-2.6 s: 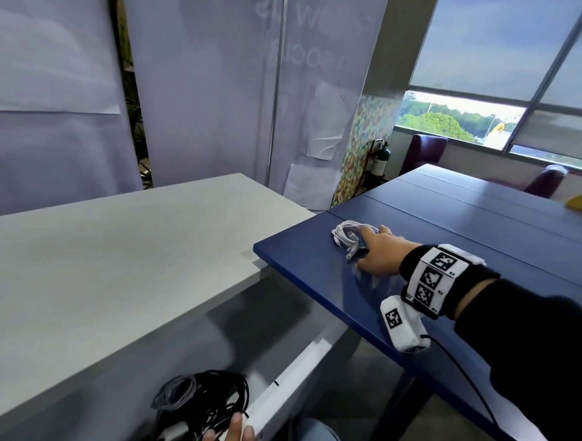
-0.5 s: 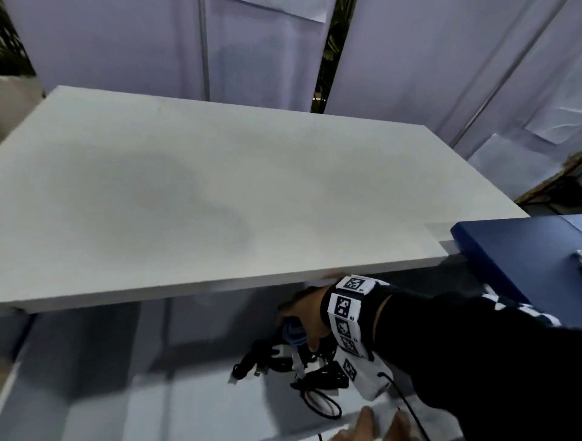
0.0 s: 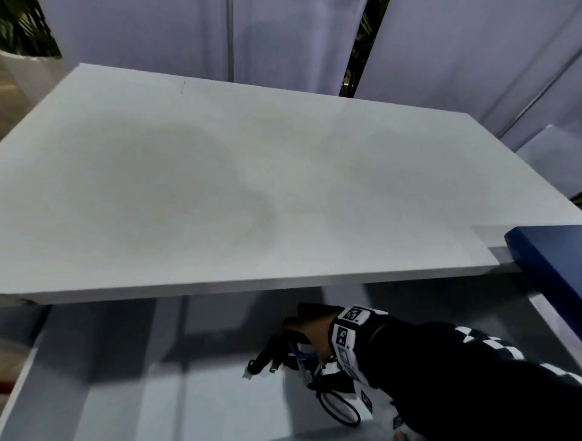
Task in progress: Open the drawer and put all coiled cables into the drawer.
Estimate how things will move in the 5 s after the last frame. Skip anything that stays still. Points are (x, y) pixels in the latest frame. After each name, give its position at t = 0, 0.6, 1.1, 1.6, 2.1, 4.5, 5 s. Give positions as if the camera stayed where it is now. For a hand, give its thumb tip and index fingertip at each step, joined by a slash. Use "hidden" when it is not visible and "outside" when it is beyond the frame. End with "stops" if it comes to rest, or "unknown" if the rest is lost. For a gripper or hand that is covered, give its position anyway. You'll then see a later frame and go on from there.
white coiled cable: outside outside outside hidden hidden (261, 302) (261, 302)

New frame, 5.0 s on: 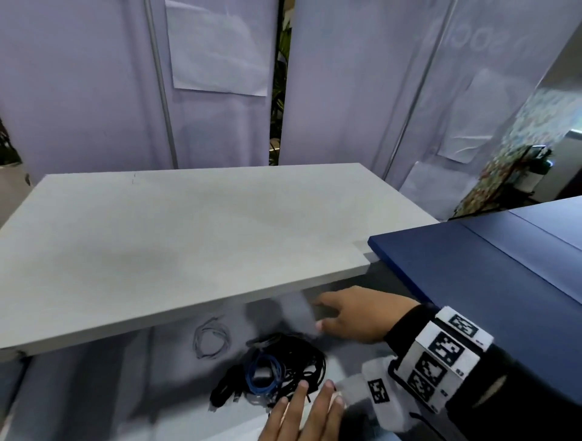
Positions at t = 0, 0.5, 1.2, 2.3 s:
white drawer: (218, 377) (230, 384) (242, 374) (266, 333)
left hand: (337, 426)/(341, 409) (290, 423)/(256, 381) (266, 364)/(232, 312) (229, 310)/(233, 291)
right hand: (314, 323)/(310, 299) (331, 415)/(316, 343) (303, 353)/(315, 272) (293, 307)/(304, 280)

